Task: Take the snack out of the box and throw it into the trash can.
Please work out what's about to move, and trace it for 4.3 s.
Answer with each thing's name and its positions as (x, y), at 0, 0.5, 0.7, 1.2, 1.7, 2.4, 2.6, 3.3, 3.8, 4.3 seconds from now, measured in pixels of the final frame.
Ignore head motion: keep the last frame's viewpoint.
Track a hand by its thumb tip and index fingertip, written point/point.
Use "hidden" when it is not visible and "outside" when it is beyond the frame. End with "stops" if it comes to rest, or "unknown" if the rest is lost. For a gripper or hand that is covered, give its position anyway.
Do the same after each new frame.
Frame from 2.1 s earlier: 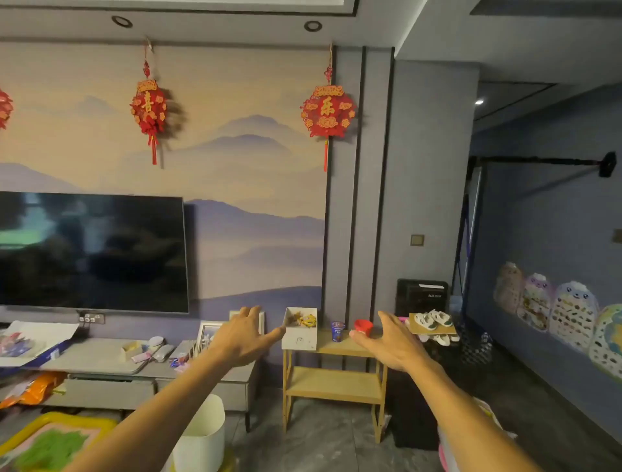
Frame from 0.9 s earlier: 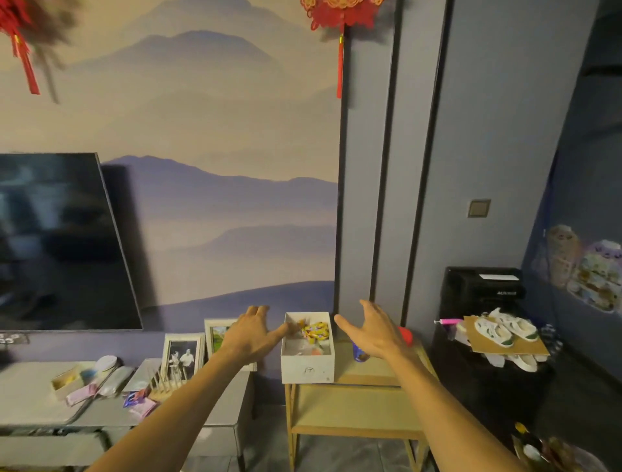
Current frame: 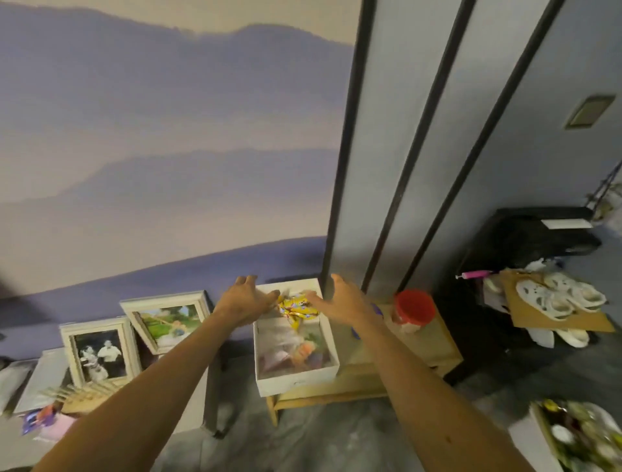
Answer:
yellow snack packets: (296, 308) (289, 306) (290, 311) (289, 299) (245, 286) outside outside outside outside outside
small brown snack packet: hidden hidden hidden (272, 285) (198, 296) outside outside outside outside outside
left hand: (282, 290)/(255, 275) (277, 306)/(273, 298) (273, 304)/(273, 303) (268, 296)/(265, 296) (208, 299)/(203, 309) outside outside outside outside outside
right hand: (306, 293)/(333, 275) (283, 319)/(297, 294) (292, 329)/(295, 296) (293, 312)/(295, 291) (244, 307)/(250, 282) outside outside outside outside (26, 460)/(111, 369)

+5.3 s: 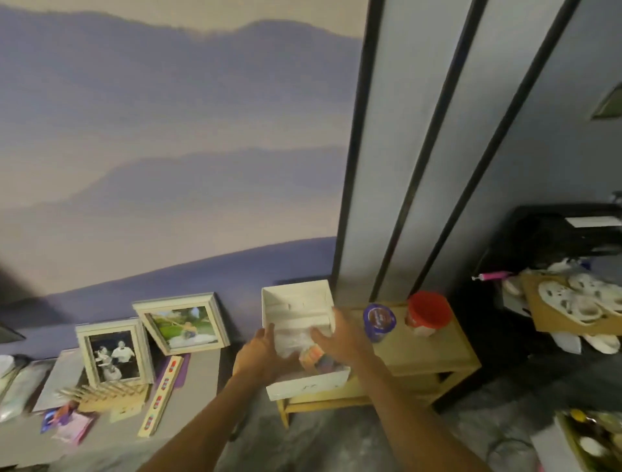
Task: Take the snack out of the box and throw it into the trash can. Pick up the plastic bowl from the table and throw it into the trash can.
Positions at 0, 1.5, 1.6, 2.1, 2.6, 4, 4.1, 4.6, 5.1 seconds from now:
pink snack packet: hidden (264, 325) (253, 327) outside outside outside outside hidden hidden
clear bag of colorful snacks: (313, 357) (302, 314) (297, 314) (110, 442) outside outside outside hidden hidden
left hand: (306, 348)/(281, 323) (275, 326)/(273, 311) (262, 331)/(260, 317) outside/(10, 467) outside outside outside outside outside/(341, 431)
right hand: (307, 326)/(327, 312) (295, 331)/(311, 311) (287, 332)/(305, 310) (100, 470)/(138, 406) outside outside outside outside outside/(527, 459)

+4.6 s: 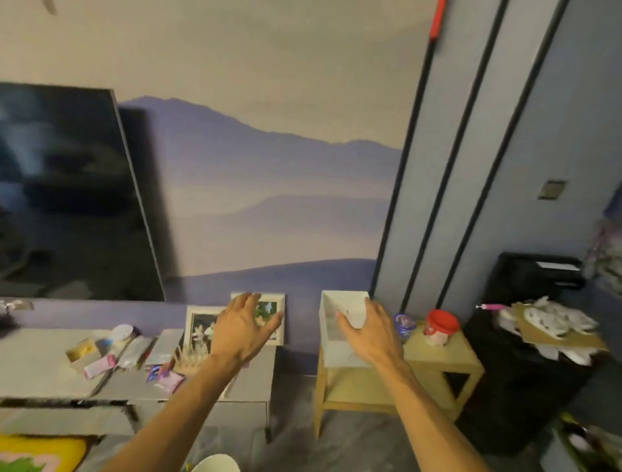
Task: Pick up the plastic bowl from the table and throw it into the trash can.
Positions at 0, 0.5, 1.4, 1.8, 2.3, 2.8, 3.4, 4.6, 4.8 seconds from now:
blue plastic snack cup: (403, 326) (403, 326) (403, 326) (405, 324) (400, 328) (401, 283) (332, 313) (162, 471) outside
red-lidded plastic bowl: (440, 327) (440, 327) (440, 327) (438, 327) (434, 327) (435, 278) (360, 274) (195, 422) (195, 441)
left hand: (283, 308)/(260, 292) (426, 314)/(394, 302) (426, 298)/(404, 300) (428, 310)/(396, 308) (423, 325)/(396, 313) (427, 283)/(394, 272) (363, 303)/(310, 303) (193, 449)/outside (194, 460)/outside
right hand: (338, 309)/(364, 298) (471, 333)/(487, 336) (450, 301)/(461, 297) (434, 314)/(449, 305) (430, 321)/(443, 306) (437, 280)/(444, 262) (366, 290)/(359, 252) (195, 449)/(192, 390) (192, 468)/(194, 409)

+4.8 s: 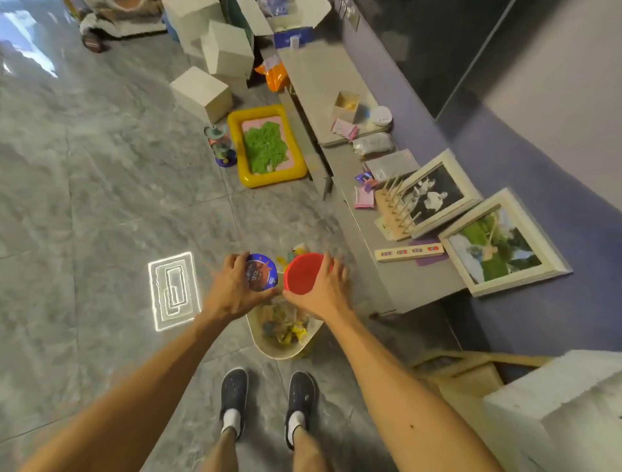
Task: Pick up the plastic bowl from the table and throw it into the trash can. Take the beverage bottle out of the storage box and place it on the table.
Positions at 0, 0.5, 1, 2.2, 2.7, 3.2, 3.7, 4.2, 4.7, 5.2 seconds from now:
blue plastic snack cup: (259, 273) (268, 290) (266, 291) hidden hidden hidden hidden hidden hidden hidden
red-lidded plastic bowl: (304, 274) (294, 297) (296, 297) hidden hidden hidden hidden hidden hidden hidden
left hand: (283, 290)/(250, 254) (280, 305)/(261, 272) (273, 281)/(255, 249) outside unknown
right hand: (279, 291)/(332, 251) (277, 311)/(316, 281) (283, 294)/(328, 267) outside unknown

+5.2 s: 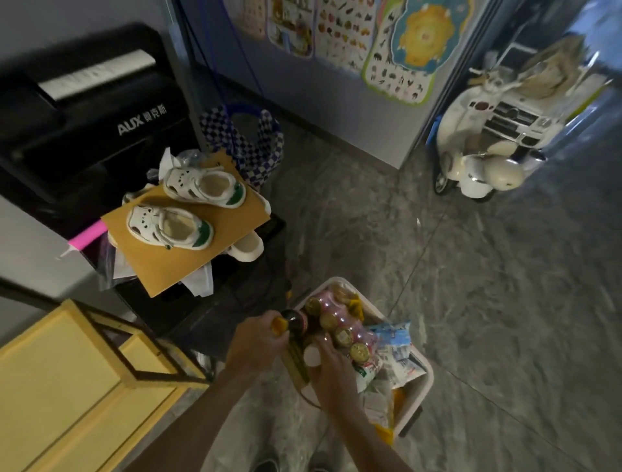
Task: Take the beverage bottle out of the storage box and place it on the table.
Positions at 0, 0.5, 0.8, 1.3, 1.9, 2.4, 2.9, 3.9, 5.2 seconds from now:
cola bottle with yellow cap: (291, 323) (235, 361) (96, 427) outside outside outside outside hidden hidden
yellow drink bottle with white cap: (314, 353) (310, 366) (236, 367) outside outside outside outside outside outside
left hand: (288, 333)/(284, 325) (233, 359)/(222, 353) (62, 427)/(42, 414) outside outside outside outside outside (334, 402)/(329, 368)
right hand: (305, 359)/(308, 345) (295, 351)/(311, 348) (177, 360)/(223, 330) outside outside outside outside outside/(451, 463) (334, 406)/(349, 379)

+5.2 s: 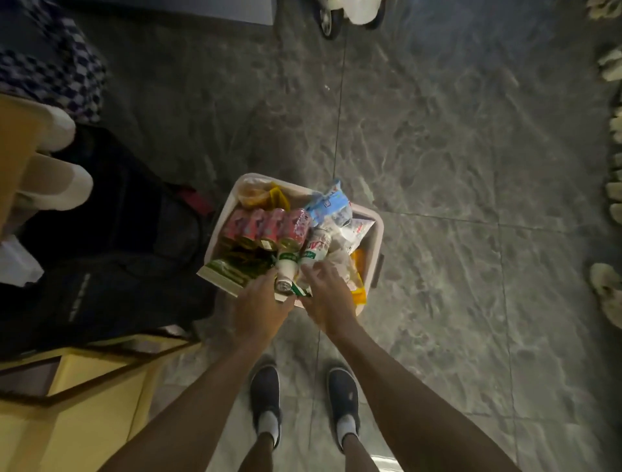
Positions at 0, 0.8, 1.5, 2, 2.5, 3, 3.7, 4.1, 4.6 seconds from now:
small white milk drink bottle: (286, 272) (291, 255) hidden hidden hidden outside outside hidden hidden
small white milk drink bottle: (314, 250) (328, 249) hidden hidden outside outside outside hidden hidden
left hand: (298, 298)/(278, 271) (304, 255)/(293, 248) unknown
right hand: (301, 301)/(305, 269) (321, 252)/(334, 250) unknown

